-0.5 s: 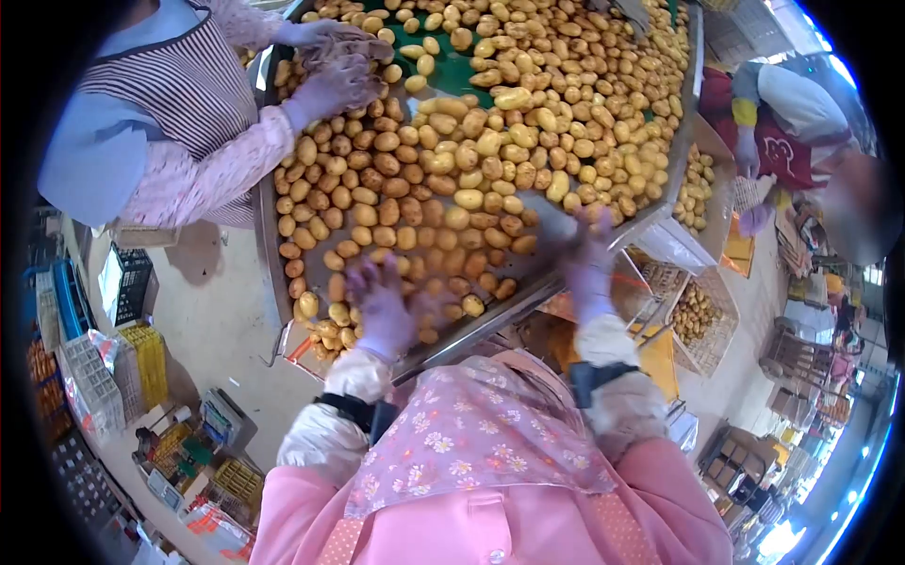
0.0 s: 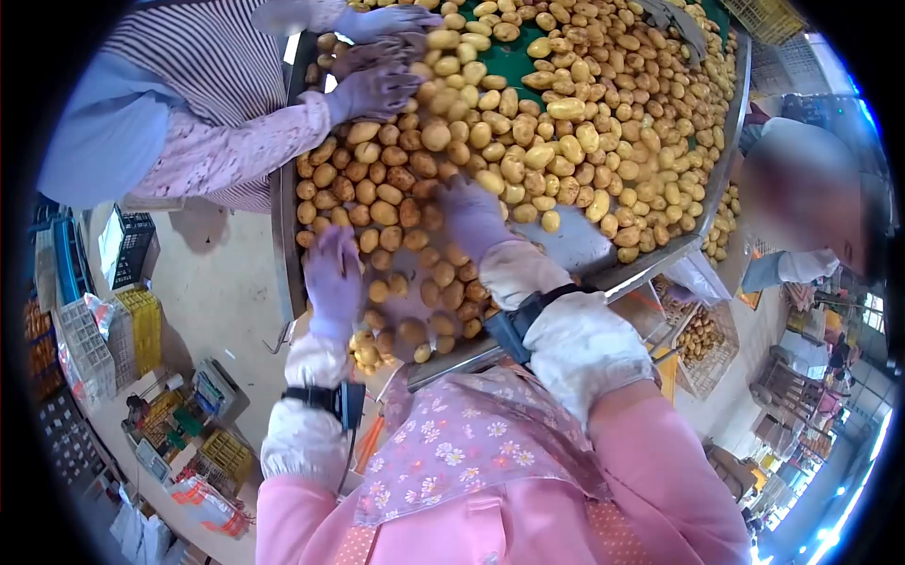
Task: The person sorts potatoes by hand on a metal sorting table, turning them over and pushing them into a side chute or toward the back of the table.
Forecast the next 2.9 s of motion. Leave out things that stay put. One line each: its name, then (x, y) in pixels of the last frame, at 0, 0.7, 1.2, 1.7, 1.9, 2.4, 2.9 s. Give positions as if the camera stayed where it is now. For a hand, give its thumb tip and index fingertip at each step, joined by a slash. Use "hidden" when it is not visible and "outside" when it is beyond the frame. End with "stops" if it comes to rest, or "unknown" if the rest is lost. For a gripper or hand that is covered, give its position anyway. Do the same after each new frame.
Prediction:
bunch of yellow-brown potatoes: (424, 290) (435, 295) (430, 295) (446, 284) (438, 295) (385, 299) (408, 288)
left hand: (350, 250)/(345, 229) (363, 258)/(359, 240) (477, 317)/(473, 280) (399, 210)/(398, 187) (416, 211)/(415, 180) (469, 304)/(470, 269) (455, 342)/(464, 323)
right hand: (438, 206)/(431, 190) (616, 323)/(629, 311) (523, 302)/(522, 276) (523, 273)/(517, 239) (485, 309)/(467, 279) (560, 207)/(566, 181) (580, 255)/(566, 245)

